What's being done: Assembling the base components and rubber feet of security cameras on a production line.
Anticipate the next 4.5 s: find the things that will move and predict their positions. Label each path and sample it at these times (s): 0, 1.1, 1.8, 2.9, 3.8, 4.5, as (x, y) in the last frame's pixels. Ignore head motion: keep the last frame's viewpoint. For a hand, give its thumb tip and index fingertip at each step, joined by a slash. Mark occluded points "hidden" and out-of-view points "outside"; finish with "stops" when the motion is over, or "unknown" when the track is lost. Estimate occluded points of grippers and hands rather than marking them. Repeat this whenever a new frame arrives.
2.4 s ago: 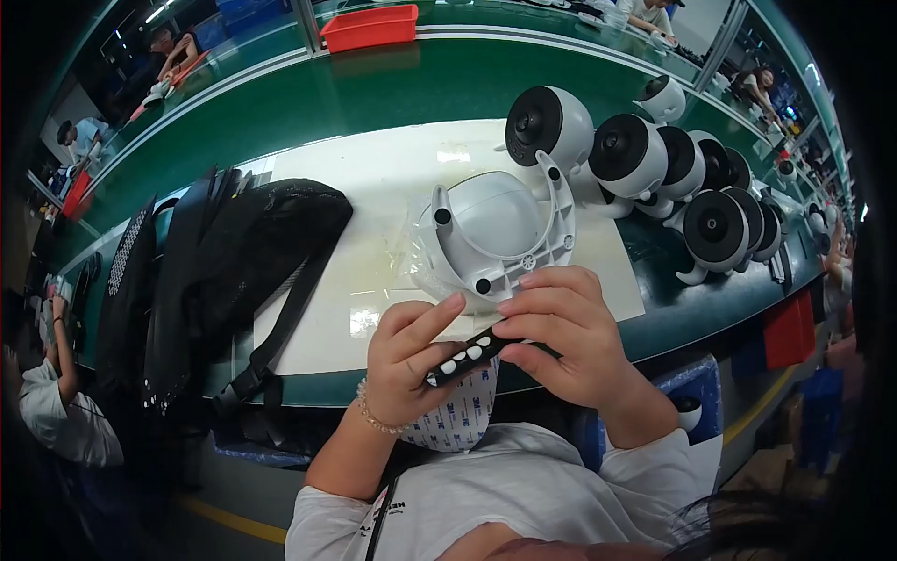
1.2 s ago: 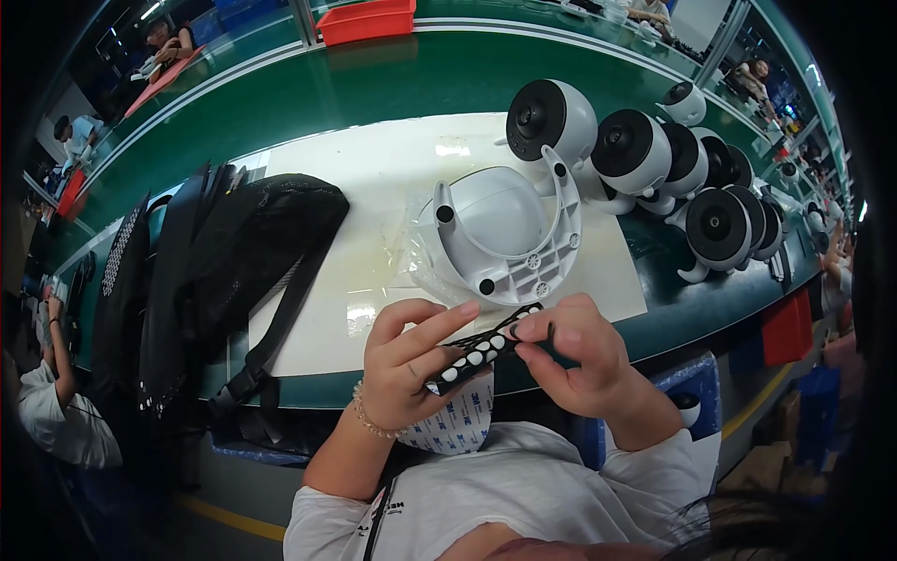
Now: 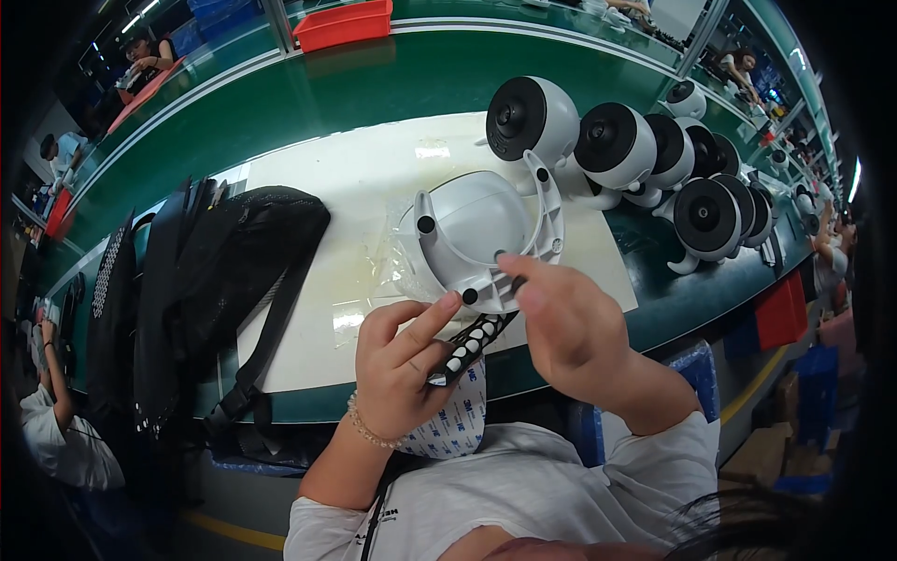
white security camera: (484, 234) (533, 260) (515, 271) (480, 290) (354, 56) (356, 62)
black sheet of adhesive rubber feet: (465, 353) (462, 347) (462, 342) (465, 345) (367, 345) (365, 339)
round black rubber foot: hidden (558, 230) (554, 250) (554, 250) hidden hidden
round black rubber foot: hidden hidden (549, 288) (519, 298) hidden hidden
left hand: (460, 358)/(442, 353) (459, 352)/(439, 347) (463, 349)/(436, 350) (461, 349)/(441, 346) (371, 364)/(343, 312) (365, 354)/(342, 316)
right hand: (528, 313)/(507, 285) (577, 277)/(568, 235) (547, 293)/(549, 284) (544, 321)/(530, 310) (360, 104)/(371, 94) (470, 215)/(455, 198)

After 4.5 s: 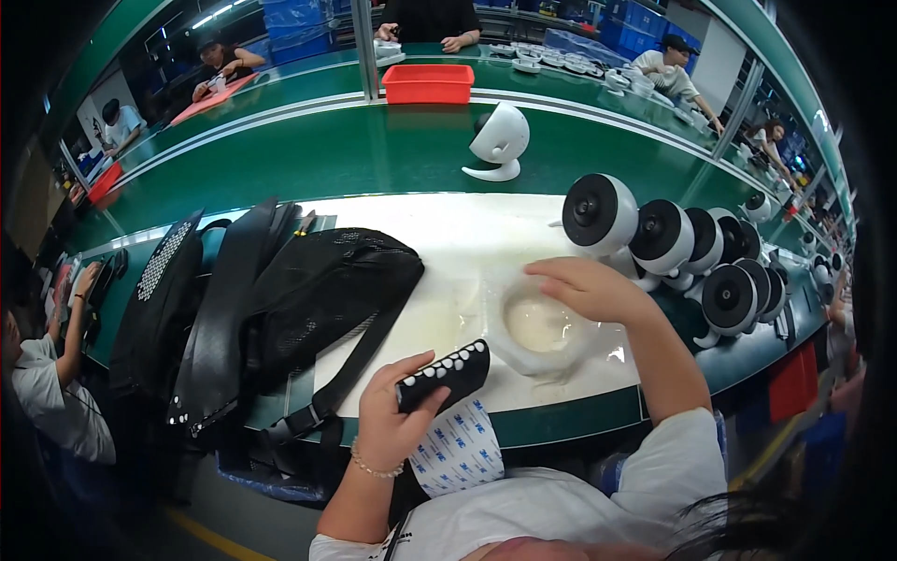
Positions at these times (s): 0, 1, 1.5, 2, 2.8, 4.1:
white security camera: (600, 216) (600, 216) (596, 175) (558, 303) (554, 294) (565, 304)
black sheet of adhesive rubber feet: (446, 381) (499, 397) (502, 396) (349, 411) (518, 418) (434, 432)
left hand: (443, 394)/(428, 358) (502, 388)/(492, 372) (507, 394)/(489, 381) (350, 411)/(275, 346) (516, 419)/(515, 393) (432, 439)/(409, 410)
right hand: (545, 288)/(531, 271) (597, 250)/(598, 238) (622, 182)/(623, 171) (600, 227)/(586, 227) (601, 231)/(584, 224) (649, 241)/(670, 194)

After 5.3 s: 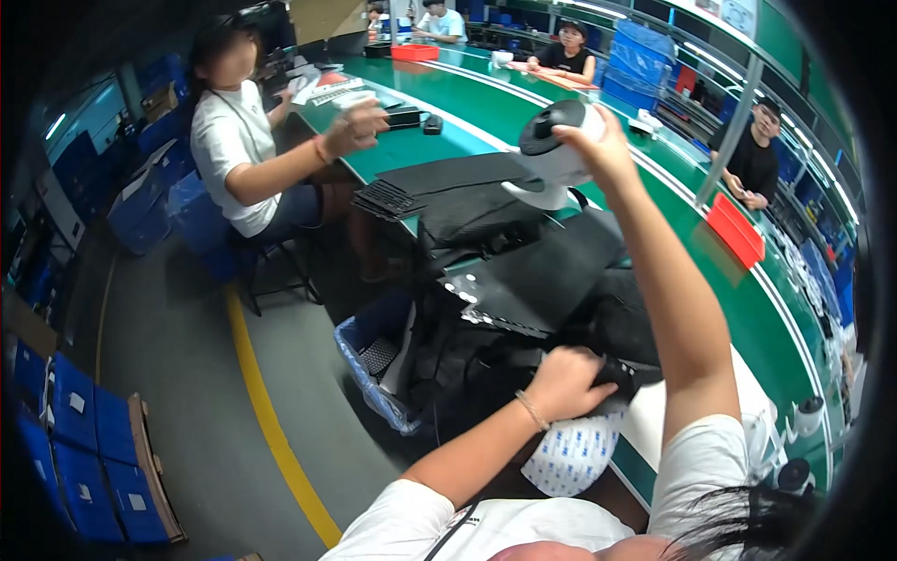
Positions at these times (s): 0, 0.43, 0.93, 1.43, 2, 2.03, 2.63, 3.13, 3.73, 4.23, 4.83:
white security camera: (558, 149) (477, 175) (376, 94) stops
black sheet of adhesive rubber feet: (596, 407) (580, 442) (588, 416) (674, 481) (704, 479) (705, 479) (712, 485) (695, 488) (680, 494) (682, 499) (692, 492)
left hand: (611, 387)/(591, 373) (604, 382)/(592, 382) (607, 381)/(591, 368) (658, 486)/(659, 473) (690, 482)/(683, 479) (691, 482)/(684, 478) (695, 493)/(701, 481) (687, 492)/(695, 479) (675, 496)/(678, 482) (679, 500)/(678, 484) (691, 496)/(679, 485)
right hand: (557, 132)/(595, 107) (472, 159)/(500, 130) (636, 332)/(630, 281) (703, 500)/(719, 479) (726, 497)/(743, 483) (725, 497)/(742, 484) (726, 501)/(751, 497) (772, 453)/(806, 434) (770, 452)/(800, 418) (775, 450)/(802, 418) (781, 439)/(801, 416)

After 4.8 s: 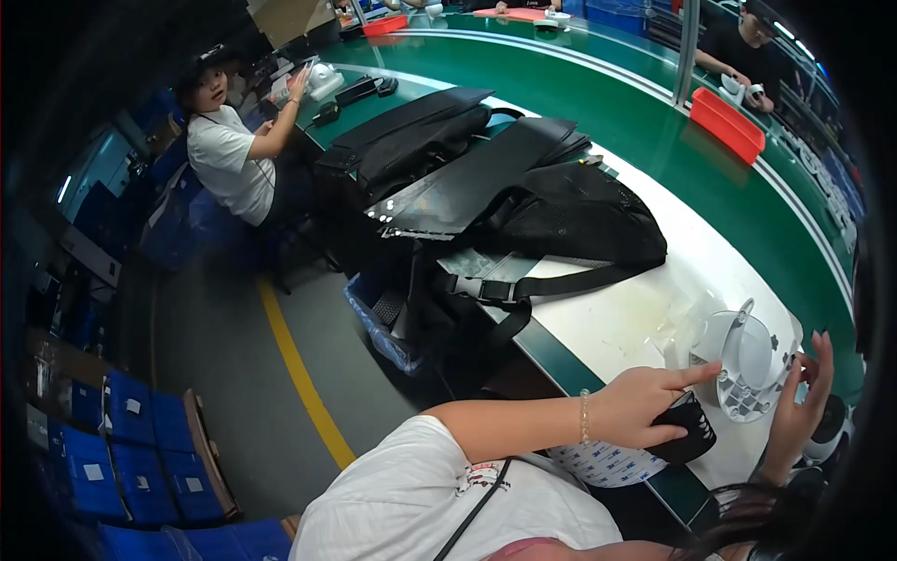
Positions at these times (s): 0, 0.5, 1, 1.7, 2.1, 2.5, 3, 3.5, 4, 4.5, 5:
white security camera: (743, 360) (744, 365) (738, 364) (739, 362) (740, 364) (722, 363) (731, 377) (730, 371) (733, 370) (732, 353) (740, 365)
round black rubber foot: hidden hidden hidden (807, 336) (803, 335) (765, 356) (773, 350) (780, 344) (738, 326) stops
round black rubber foot: hidden hidden (819, 323) (832, 329) (822, 338) (789, 331) (810, 333) (791, 307) (767, 281) (741, 307) (720, 383)
left hand: (673, 435)/(658, 417) (673, 430)/(665, 408) (664, 426)/(648, 405) (656, 426)/(649, 403) (656, 431)/(648, 405) (661, 433)/(657, 406) (662, 436)/(650, 415) (664, 439)/(662, 411) stops
right hand: (803, 367)/(826, 335) (799, 364)/(818, 338) (794, 358)/(818, 329) (789, 365)/(824, 334) (785, 369)/(819, 338) (763, 397)/(771, 346) (783, 404)/(809, 361) (781, 356)/(824, 309) (746, 343)/(770, 289) (742, 363)/(744, 317) (721, 397)/(725, 394)

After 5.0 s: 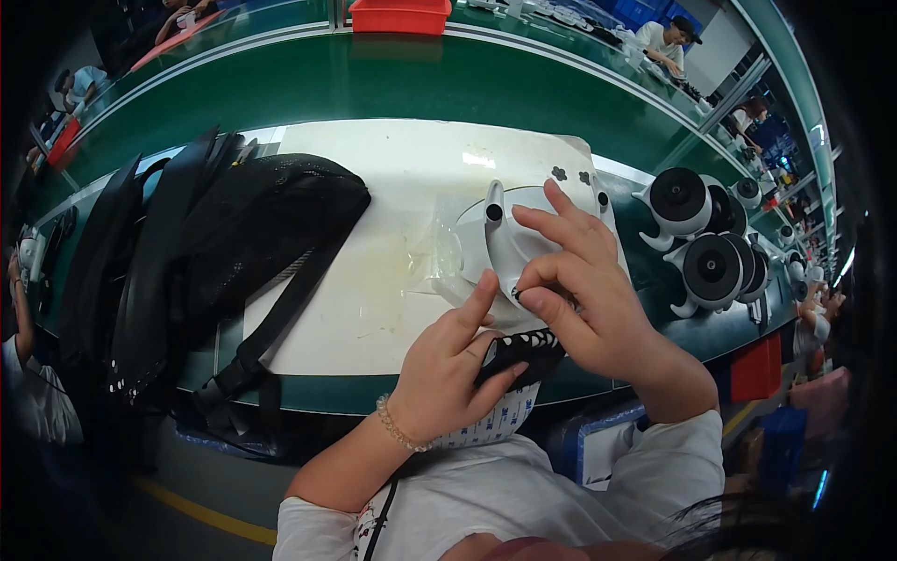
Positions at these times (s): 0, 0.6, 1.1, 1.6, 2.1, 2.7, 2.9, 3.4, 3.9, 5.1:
white security camera: (530, 245) (538, 242) (546, 250) stops
black sheet of adhesive rubber feet: (519, 360) (507, 361) (503, 364) (491, 366) (498, 357) (511, 356) stops
round black rubber foot: hidden hidden hidden hidden hidden (616, 238) (609, 239) (585, 262) (559, 286) (562, 292)
round black rubber foot: hidden hidden hidden hidden hidden hidden hidden hidden (571, 251) (599, 244)
left hand: (514, 367)/(498, 340) (511, 366)/(492, 338) (490, 370)/(496, 346) (497, 368)/(481, 355) (477, 374)/(466, 364) (494, 370)/(480, 361) (489, 369)/(477, 358) (490, 367)/(475, 358) (492, 365)/(485, 348) (490, 364)/(481, 353)
right hand: (532, 299)/(534, 292) (537, 322)/(528, 292) (526, 370)/(524, 360) (518, 375)/(514, 366) (499, 407)/(504, 402) (615, 277)/(653, 211) (608, 283)/(644, 222) (597, 308)/(639, 261) (570, 291)/(584, 252) (569, 302)/(606, 245)

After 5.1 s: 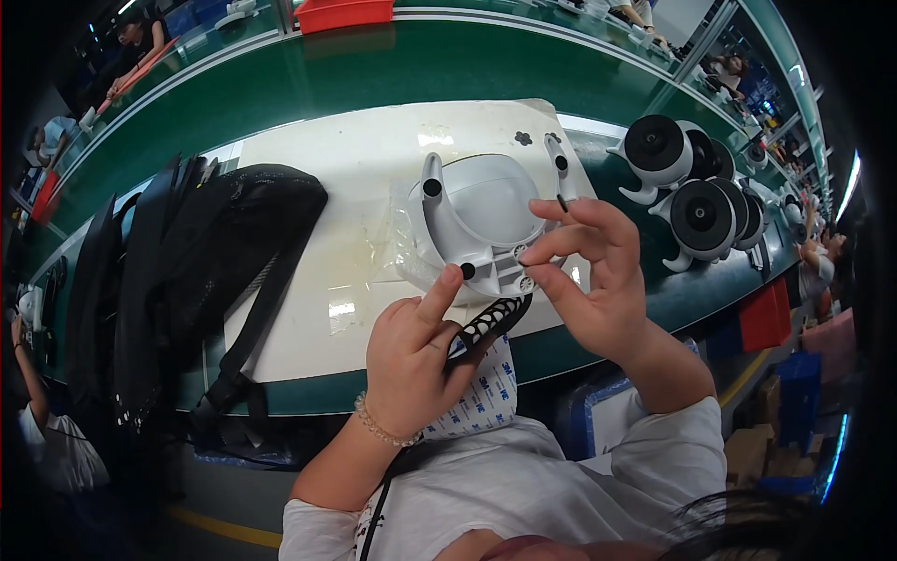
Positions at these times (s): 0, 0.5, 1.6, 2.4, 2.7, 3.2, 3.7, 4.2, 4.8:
white security camera: (488, 219) (489, 218) (495, 220) (497, 223) (495, 217) (536, 50) (557, 60) stops
white security camera: (657, 153) (657, 153) (657, 153) (657, 153) (657, 153) (657, 153) (657, 153) (650, 140) (520, 205)
black sheet of adhesive rubber feet: (486, 330) (488, 330) (487, 329) (482, 329) (487, 333) (486, 350) (480, 345) (470, 337) (470, 334)
round black rubber foot: (562, 202) (550, 203) (526, 282) (514, 285) (518, 291) hidden hidden hidden hidden
left hand: (468, 345)/(455, 334) (471, 346)/(456, 337) (477, 339)/(455, 335) (475, 341)/(451, 341) (474, 348)/(453, 334) (474, 372)/(459, 353) (464, 366)/(451, 348) (460, 355)/(453, 335) (463, 351)/(454, 325)
right hand: (538, 269)/(564, 201) (540, 259)/(552, 203) (539, 287)/(540, 283) (553, 301)/(534, 280) (545, 198)/(533, 195) (506, 89)/(509, 84) (601, 205)/(593, 182) (620, 192)/(623, 188) (574, 105)/(552, 121)

